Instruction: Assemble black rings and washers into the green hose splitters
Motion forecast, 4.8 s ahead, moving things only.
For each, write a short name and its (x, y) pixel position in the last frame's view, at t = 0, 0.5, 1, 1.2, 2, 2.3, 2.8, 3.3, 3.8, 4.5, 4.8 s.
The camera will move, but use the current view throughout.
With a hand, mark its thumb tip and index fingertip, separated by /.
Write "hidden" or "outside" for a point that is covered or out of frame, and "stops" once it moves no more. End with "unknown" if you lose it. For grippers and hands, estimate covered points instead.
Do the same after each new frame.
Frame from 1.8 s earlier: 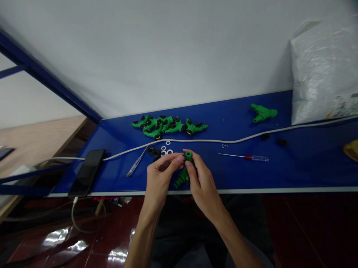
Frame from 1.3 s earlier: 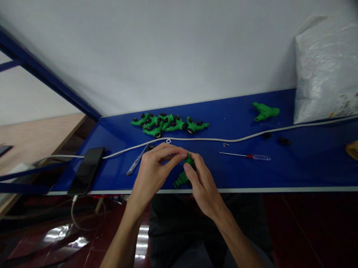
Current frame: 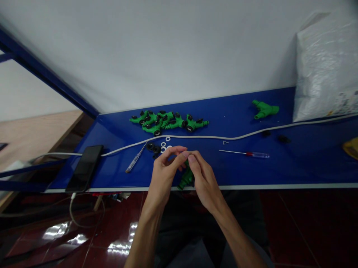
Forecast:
green hose splitter: (187, 174) (188, 174) (188, 174) (189, 173) (184, 166) (184, 167) (184, 167) (170, 164) (152, 168) (160, 166) (160, 165)
white washer: (169, 147) (169, 147) (169, 147) (169, 147) (169, 147) (169, 147) (169, 147) (171, 148) (174, 150) (158, 166) (166, 166)
left hand: (187, 152)/(187, 151) (185, 156)/(187, 155) (187, 158)/(192, 153) (186, 158)/(189, 154) (184, 155)/(183, 145) (186, 157)/(184, 153) (180, 154)/(180, 150) (177, 173)/(170, 161) (142, 164)/(148, 150) (157, 166)/(158, 151) (159, 168)/(157, 152)
right hand: (190, 155)/(180, 160) (191, 154)/(186, 167) (191, 152)/(184, 164) (194, 153)/(184, 160) (183, 165)/(180, 155) (183, 167)/(180, 155) (178, 171)/(179, 150) (179, 158)/(175, 152) (175, 150)/(173, 153) (168, 176)/(149, 169) (170, 176)/(154, 169)

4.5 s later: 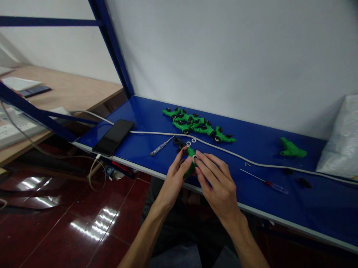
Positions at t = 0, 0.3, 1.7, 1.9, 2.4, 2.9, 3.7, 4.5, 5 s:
green hose splitter: (190, 160) (189, 159) (193, 156) (195, 157) (194, 158) (194, 159) (189, 161) (177, 158) (195, 159)
black threaded adapter ring: (181, 145) (181, 145) (204, 161) (202, 162) (206, 163) (206, 162) (203, 164) (184, 154) (201, 157)
small white washer: (189, 144) (189, 144) (189, 144) (189, 144) (189, 144) (189, 144) (189, 144) (196, 145) (201, 152)
left hand: (191, 158)/(189, 146) (191, 161)/(188, 147) (192, 155)/(193, 145) (191, 156)/(193, 142) (197, 157)/(196, 147) (197, 157)/(196, 146) (195, 159)/(193, 148) (176, 148)/(176, 144) (197, 151)/(194, 147)
right hand: (199, 171)/(191, 158) (205, 171)/(196, 159) (204, 168)/(204, 154) (206, 170)/(201, 160) (201, 165)/(209, 170) (211, 176)/(209, 159) (198, 168)/(203, 167) (196, 146)/(195, 146) (207, 171)/(200, 159)

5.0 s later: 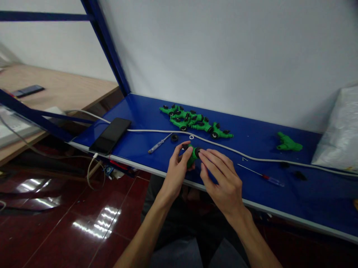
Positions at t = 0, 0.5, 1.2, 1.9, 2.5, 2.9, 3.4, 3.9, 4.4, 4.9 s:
green hose splitter: (192, 156) (193, 156) (191, 156) (200, 157) (206, 160) (223, 133) (211, 121) stops
green hose splitter: (288, 144) (288, 144) (288, 144) (288, 144) (288, 144) (288, 144) (289, 140) (259, 137) (214, 160) (216, 163)
black threaded adapter ring: (198, 153) (201, 158) (200, 162) (201, 163) (209, 167) (235, 138) (222, 120) stops
small white washer: (198, 148) (204, 156) (209, 162) (206, 162) hidden hidden hidden hidden hidden hidden
black valve knob: (284, 165) (284, 165) (284, 165) (284, 165) (284, 165) (284, 165) (288, 165) (291, 166) (295, 167) (288, 161)
left hand: (193, 147)/(191, 143) (195, 150)/(194, 143) (193, 153)/(193, 145) (207, 163)/(205, 150) (216, 163)/(212, 151) (211, 155)/(207, 143) (215, 158)/(217, 156) (215, 159)/(213, 148) (207, 164)/(206, 151) (215, 167)/(216, 157)
right hand: (203, 166)/(196, 155) (205, 158)/(202, 156) (207, 159)/(208, 164) (206, 169)/(206, 155) (215, 173)/(220, 158) (230, 134)/(235, 133) (281, 134)/(285, 128) (259, 131)/(261, 129) (284, 157)/(283, 152) (283, 162)/(285, 157)

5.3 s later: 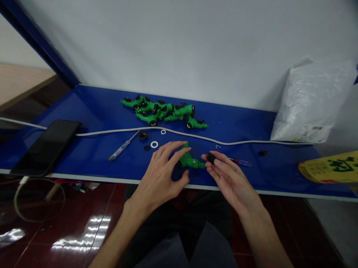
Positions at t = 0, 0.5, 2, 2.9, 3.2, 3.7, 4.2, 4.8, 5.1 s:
green hose splitter: (189, 159) (183, 163) (178, 165) (179, 163) (178, 164) stops
black valve knob: (211, 158) (212, 159) hidden (185, 159) (183, 160) (180, 162) stops
small silver screw: (219, 147) (219, 147) (219, 147) (218, 147) (218, 147) (216, 145) (188, 158) stops
left hand: (185, 170)/(192, 149) (194, 178)/(189, 155) (191, 175)/(186, 157) (194, 173)/(186, 153) (187, 163)/(192, 151) (187, 166)/(190, 157) (188, 167)/(190, 155) stops
right hand: (214, 159)/(210, 153) (212, 163)/(212, 154) (201, 161)/(179, 156) (207, 152)/(201, 142) (221, 147)/(218, 147) (216, 148)/(215, 147) (190, 160)/(187, 161) (199, 162)/(189, 156) (232, 162)/(230, 153)

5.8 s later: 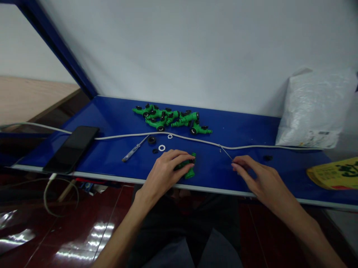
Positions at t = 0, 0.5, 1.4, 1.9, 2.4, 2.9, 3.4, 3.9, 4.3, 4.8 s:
screwdriver with red and clear handle: (235, 163) (232, 160) (220, 155) (215, 152) (198, 148) (199, 146) (198, 146) (199, 146) (199, 149) (196, 148)
right hand: (234, 166)/(231, 164) (236, 165)/(226, 159) (221, 159)/(215, 157) (222, 154)/(212, 156) (208, 150)/(195, 151) (208, 147)/(200, 149) (207, 148)/(201, 149) (204, 148)/(197, 147) (203, 149)/(204, 152) (200, 150)/(196, 150)

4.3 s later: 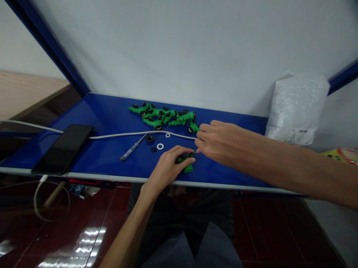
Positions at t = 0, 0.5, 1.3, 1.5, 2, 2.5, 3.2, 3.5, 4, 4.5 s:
black valve knob: hidden hidden hidden hidden hidden hidden (225, 155) (213, 158) (200, 159) (189, 160)
screwdriver with red and clear handle: (199, 146) (196, 145) (203, 142) (204, 141) (209, 139) (218, 161) stops
left hand: (195, 159)/(196, 154) (194, 160)/(195, 154) (194, 160)/(195, 153) (194, 159)/(195, 153) (195, 160)/(196, 153) (196, 155)/(197, 152) (187, 175)/(172, 151) (186, 171)/(180, 147) (185, 171)/(179, 149) (182, 165)/(181, 151)
right hand: (203, 146)/(203, 149) (199, 147)/(195, 148) (207, 151)/(190, 150) (203, 146)/(193, 150) (207, 148)/(215, 148) (238, 153)/(239, 147) (229, 156)/(222, 151) (217, 161)/(210, 154) (187, 154)/(184, 155) (184, 153)/(184, 163)

